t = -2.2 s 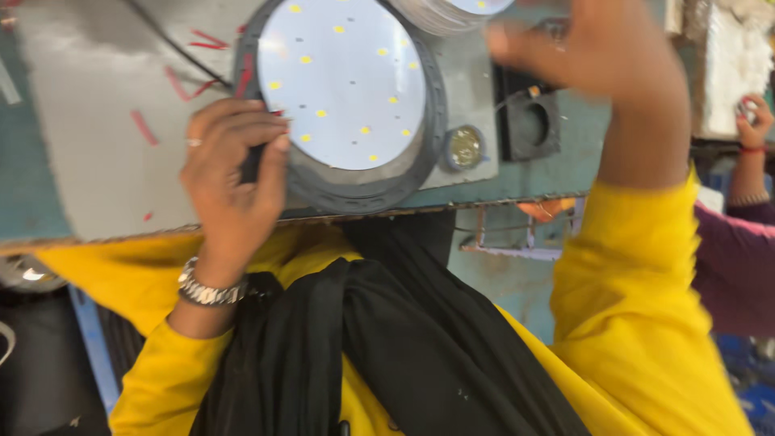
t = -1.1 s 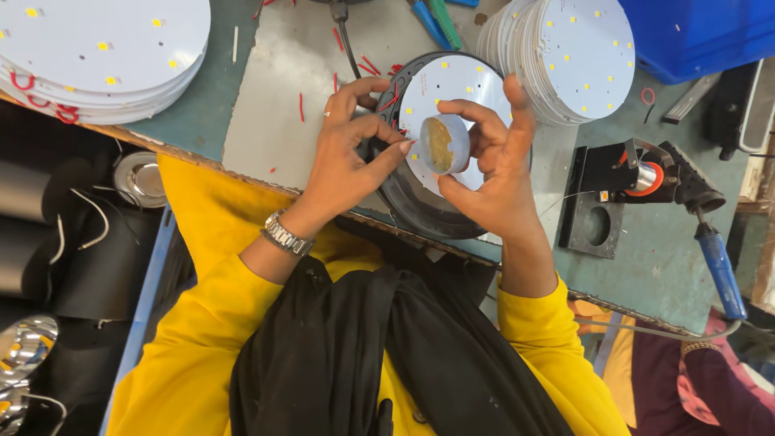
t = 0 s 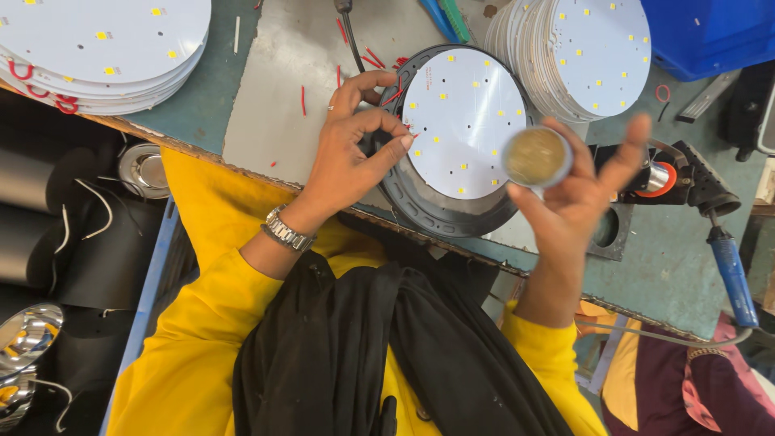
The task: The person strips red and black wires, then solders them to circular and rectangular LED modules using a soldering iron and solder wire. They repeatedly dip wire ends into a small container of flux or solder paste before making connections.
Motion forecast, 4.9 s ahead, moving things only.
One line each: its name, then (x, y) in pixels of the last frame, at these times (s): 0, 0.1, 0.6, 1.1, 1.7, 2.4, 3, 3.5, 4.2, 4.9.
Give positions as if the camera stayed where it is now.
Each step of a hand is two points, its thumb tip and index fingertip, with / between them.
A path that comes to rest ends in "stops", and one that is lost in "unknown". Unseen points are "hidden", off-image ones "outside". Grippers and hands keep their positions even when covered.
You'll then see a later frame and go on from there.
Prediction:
small round flux container: (536, 157) (559, 174) (570, 207) (571, 206) (582, 224) stops
blue-handled soldering iron: (724, 251) (724, 251) hidden hidden hidden hidden (591, 310) (617, 284) (630, 178) (563, 114)
black cable with red and black wires: (361, 69) (362, 69) (360, 72) (358, 72) (356, 70) (352, 98) (340, 77) (346, 81) (365, 71) (365, 58)
left hand: (408, 145)/(404, 140) (405, 139)/(401, 136) (388, 126)/(381, 130) (383, 121)/(373, 126) (383, 116)/(374, 124) (347, 118)/(340, 126) (340, 119)/(336, 124) (347, 119)/(342, 124) (394, 118)/(381, 125) (403, 115)/(391, 122)
right hand: (506, 189)/(636, 132) (528, 202)/(659, 160) (542, 223)/(631, 208) (533, 219)/(618, 211) (614, 243)/(659, 241) (698, 274)/(679, 276) (579, 294)/(583, 293) (599, 266)/(601, 268) (636, 169)/(638, 166) (534, 93)/(542, 105)

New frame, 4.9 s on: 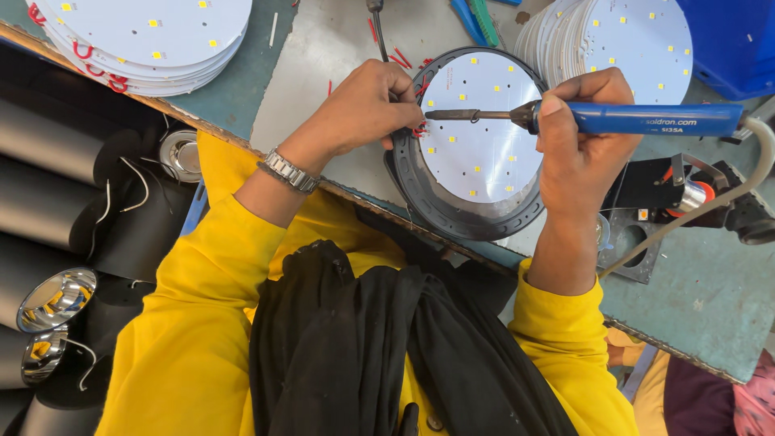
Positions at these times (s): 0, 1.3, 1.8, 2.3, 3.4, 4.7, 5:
blue-handled soldering iron: (575, 117) (580, 129) (560, 129) (596, 135) (509, 149) (496, 151) (504, 147)
round white LED board: (481, 127) (481, 127) (481, 127) (481, 127) (497, 129) (490, 124) (493, 120)
left hand: (419, 116)/(407, 122) (418, 115)/(397, 122) (416, 117)/(393, 122) (415, 116)/(390, 123) (402, 143)/(427, 127) (417, 106)/(410, 101) (414, 114)/(414, 106)
right hand: (551, 98)/(560, 110) (542, 109)/(553, 119) (525, 110)/(536, 120) (568, 112)/(576, 120) (442, 184)/(495, 146) (435, 194)/(483, 155) (437, 180)/(490, 147)

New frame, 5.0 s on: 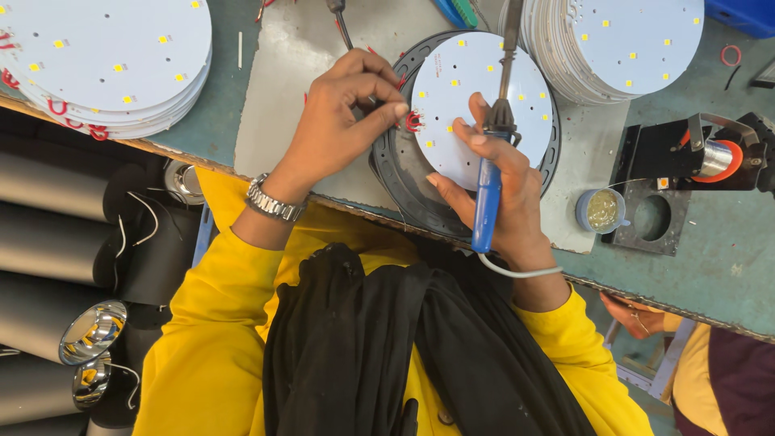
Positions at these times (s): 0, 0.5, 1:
blue-handled soldering iron: (496, 136) (534, 140) (528, 136)
right hand: (432, 177)/(479, 139) (444, 168)/(514, 130) (444, 171)/(513, 135)

